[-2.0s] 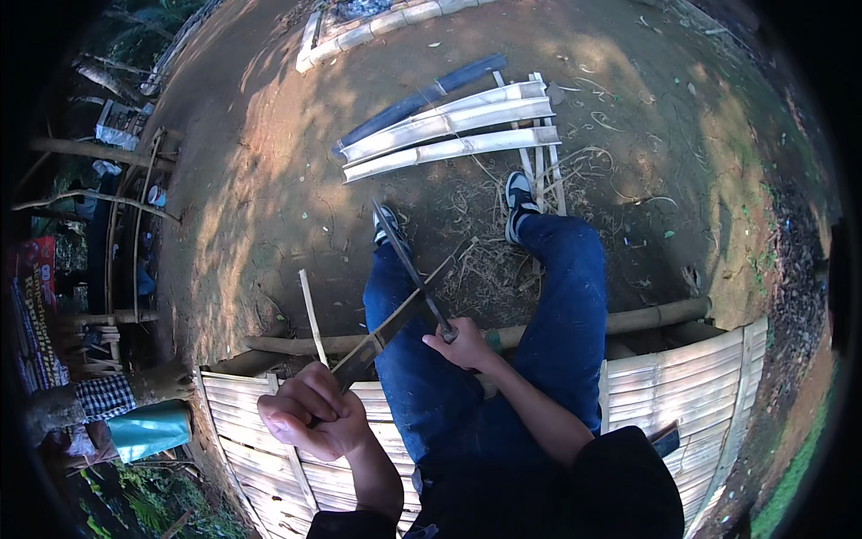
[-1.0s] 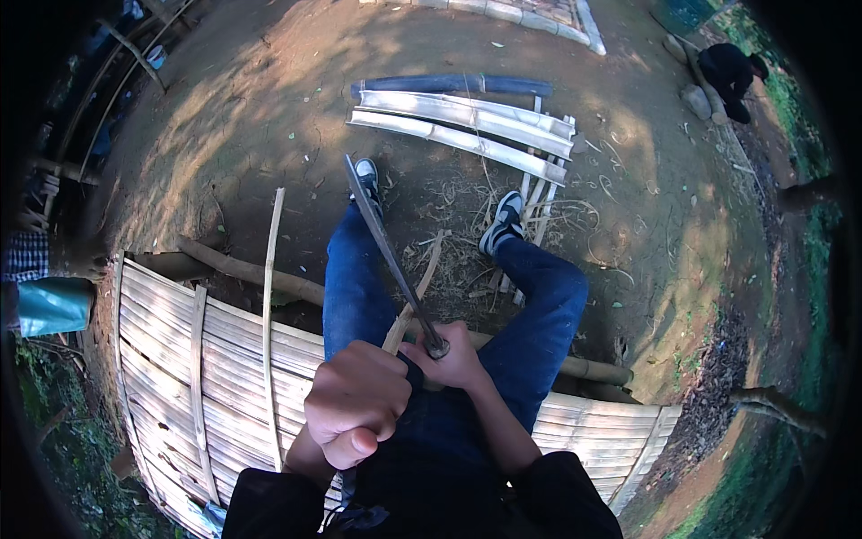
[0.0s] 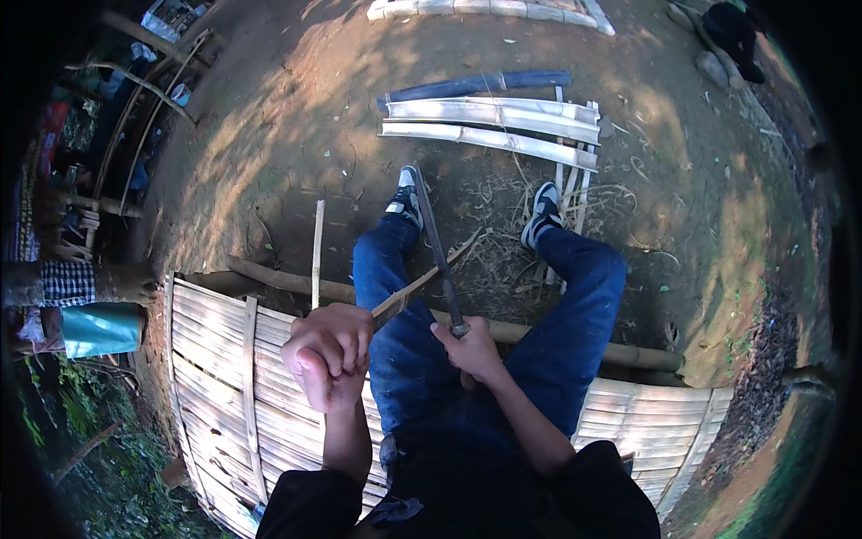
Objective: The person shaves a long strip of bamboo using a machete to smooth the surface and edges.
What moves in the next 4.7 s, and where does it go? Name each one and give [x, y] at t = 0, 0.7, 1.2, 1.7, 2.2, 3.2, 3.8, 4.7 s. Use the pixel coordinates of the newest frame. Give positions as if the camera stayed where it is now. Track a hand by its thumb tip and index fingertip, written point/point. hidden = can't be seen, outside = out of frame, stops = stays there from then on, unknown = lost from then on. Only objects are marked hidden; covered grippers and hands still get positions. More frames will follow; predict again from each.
machete: [442, 265] [408, 263] [436, 258] [417, 255] [409, 247] [408, 245] [381, 258] [429, 243]
dark-skinned bamboo strip: [408, 292] [429, 284] [394, 290] [366, 283] [397, 276] [417, 256] [401, 268] [435, 272]
left hand: [297, 359]/[337, 376] [273, 354]/[323, 374] [281, 347]/[327, 366] [246, 320]/[295, 338] [232, 329]/[281, 350] [226, 290]/[276, 323] [225, 310]/[272, 334] [253, 321]/[303, 346]
right hand: [431, 329]/[447, 347] [419, 332]/[433, 339] [429, 315]/[444, 327] [423, 322]/[440, 331] [419, 307]/[434, 314] [415, 308]/[432, 315] [412, 312]/[427, 315] [431, 301]/[444, 308]

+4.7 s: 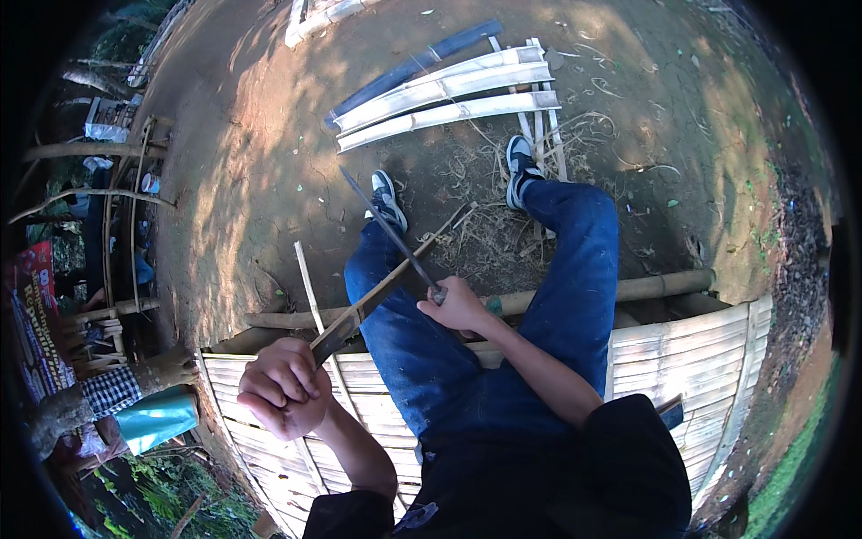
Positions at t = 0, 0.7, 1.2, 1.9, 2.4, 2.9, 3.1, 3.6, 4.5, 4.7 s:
machete: [401, 247] [418, 244] [414, 246] [441, 246] [422, 242] [423, 244] [396, 255] [401, 257] [406, 257] [392, 261]
dark-skinned bamboo strip: [374, 296] [361, 273] [355, 268] [364, 283] [361, 286] [366, 286] [374, 287] [363, 289] [354, 295] [370, 292]
left hand: [224, 398]/[276, 402] [194, 370]/[239, 378] [185, 359]/[230, 367] [200, 381]/[243, 384] [205, 383]/[249, 388] [208, 385]/[253, 390] [216, 390]/[263, 396] [203, 380]/[245, 388] [197, 373]/[236, 380] [203, 373]/[246, 380]

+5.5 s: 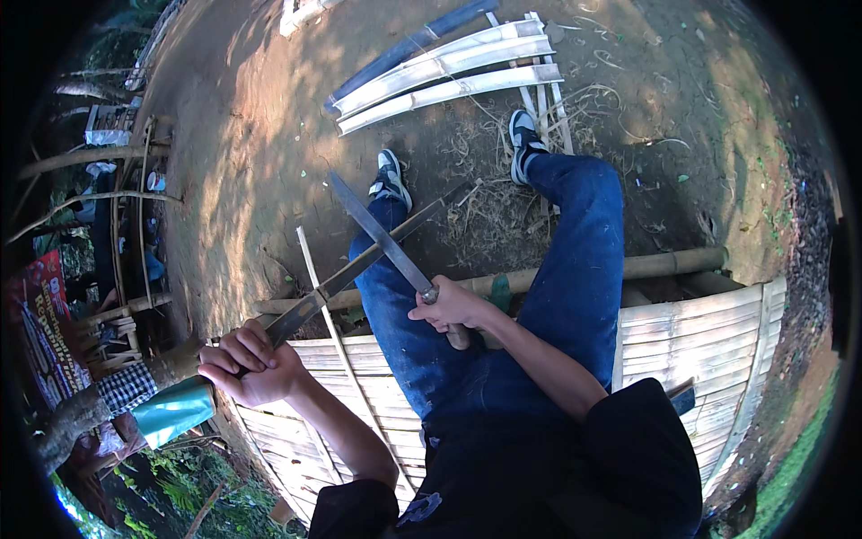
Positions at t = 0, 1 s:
dark-skinned bamboo strip: [347, 274] [369, 260]
right hand: [412, 314]/[426, 303] [422, 298]/[436, 299]

